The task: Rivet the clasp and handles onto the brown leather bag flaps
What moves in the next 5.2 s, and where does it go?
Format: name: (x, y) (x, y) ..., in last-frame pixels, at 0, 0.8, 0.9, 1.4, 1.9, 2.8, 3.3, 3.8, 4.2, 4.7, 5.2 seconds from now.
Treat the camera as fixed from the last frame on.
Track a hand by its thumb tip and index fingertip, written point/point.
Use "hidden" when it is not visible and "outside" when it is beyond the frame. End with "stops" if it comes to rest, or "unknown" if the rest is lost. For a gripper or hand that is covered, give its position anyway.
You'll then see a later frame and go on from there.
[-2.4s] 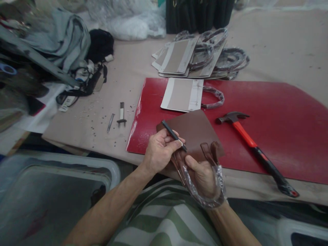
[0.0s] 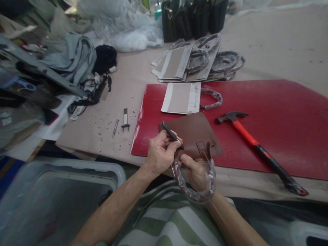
plain brown leather bag panel with handle: (192, 133) (186, 129) (186, 130) (182, 128) stops
red and black claw hammer: (254, 143) (254, 143) (254, 143) (254, 143) (251, 154) (235, 154) (246, 139) (251, 149) stops
black metal punch: (172, 135) (174, 129) (176, 131) (178, 138) (179, 137) (178, 141) (177, 139) (176, 140) (177, 150) (175, 139) (179, 139)
left hand: (180, 142)/(178, 137) (177, 138)/(179, 136) (178, 139)/(180, 137) (179, 142)/(181, 139) (180, 143)/(182, 141) (180, 143)/(182, 140) (182, 143)/(183, 138) (180, 142)/(181, 141) (180, 146)/(183, 145) (182, 140)/(183, 139) (184, 140)/(186, 140)
right hand: (180, 154)/(179, 159) (177, 162)/(179, 156) (179, 166)/(180, 155) (236, 159)/(232, 158) (238, 149)/(242, 151) (236, 161)/(251, 173) (239, 140)/(239, 137) (193, 144)/(191, 133) stops

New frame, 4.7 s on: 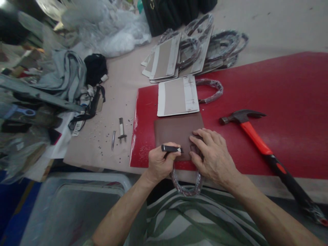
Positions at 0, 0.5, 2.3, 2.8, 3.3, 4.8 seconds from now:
red and black claw hammer: (265, 150) (265, 150) (252, 177) (298, 153) (262, 153) (262, 153)
black metal punch: (171, 149) (176, 148) (182, 146) (183, 145) (182, 145) (112, 124)
left hand: (179, 150)/(180, 148) (181, 149)/(183, 148) (183, 150)/(186, 147) (183, 150)/(187, 146) (183, 150)/(185, 147) (114, 129)/(114, 131)
right hand: (193, 150)/(190, 139) (193, 150)/(190, 138) (261, 192)/(276, 199) (270, 169)/(294, 183) (224, 145)/(226, 133) unknown

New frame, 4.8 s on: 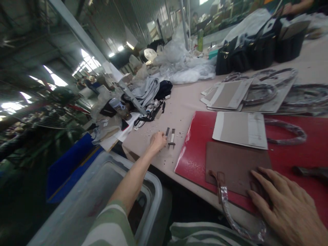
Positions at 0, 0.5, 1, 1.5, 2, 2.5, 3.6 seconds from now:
red and black claw hammer: (314, 173) (314, 173) (314, 173) (314, 173) (314, 173) outside outside
thin silver rivet setter: hidden (160, 139) (191, 151) (230, 168) (234, 172) (242, 178) (242, 179)
left hand: (167, 137)/(165, 138) (161, 145)/(159, 145) (192, 152)/(187, 146) (232, 170)/(229, 170) (232, 173)/(235, 175) (238, 179)/(243, 181) (238, 182)/(244, 183)

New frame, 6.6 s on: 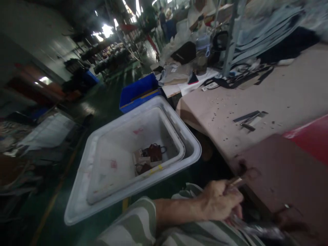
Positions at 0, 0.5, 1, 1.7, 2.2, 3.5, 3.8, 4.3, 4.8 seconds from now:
plain brown leather bag panel with handle: (284, 184) (150, 141) hidden hidden hidden hidden hidden hidden hidden
two-prong punch with white taped grip: (255, 121) (255, 121) (255, 121) (255, 121) (255, 121) (255, 121) (255, 121) (255, 121) (262, 125)
left hand: (243, 198)/(238, 205) (168, 157)/(168, 160) (274, 158)/(276, 161) outside unknown

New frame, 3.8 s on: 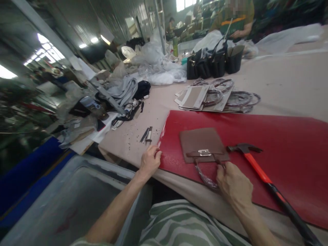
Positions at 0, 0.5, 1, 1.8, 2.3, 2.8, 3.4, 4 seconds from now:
two-prong punch with white taped grip: (150, 135) (150, 135) (151, 133) (171, 145) (173, 148) (178, 150) stops
left hand: (158, 150)/(160, 150) (143, 135)/(143, 137) (152, 139)/(150, 138) (176, 145)/(174, 144) (178, 152)/(180, 149) (182, 153)/(183, 152) stops
right hand: (220, 165)/(221, 170) (217, 167)/(221, 172) (220, 168)/(223, 173) (219, 169)/(223, 175) (220, 170)/(223, 176) (220, 171)/(223, 177) (220, 172)/(223, 178) (219, 174)/(223, 180)

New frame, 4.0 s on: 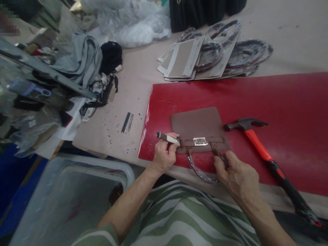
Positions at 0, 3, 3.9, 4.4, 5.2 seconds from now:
red and black claw hammer: (266, 156) (291, 152) (290, 166) stops
two-prong punch with white taped grip: (170, 139) (183, 139) (176, 137) (195, 131) (190, 129)
left hand: (176, 142)/(177, 140) (183, 145)/(187, 142) (179, 140)/(180, 136) (209, 138)/(207, 135) (205, 136)/(204, 134)
right hand: (217, 157)/(221, 162) (292, 152)/(295, 162) (217, 151)/(223, 146) (213, 153)/(211, 151) (212, 157)/(209, 158)

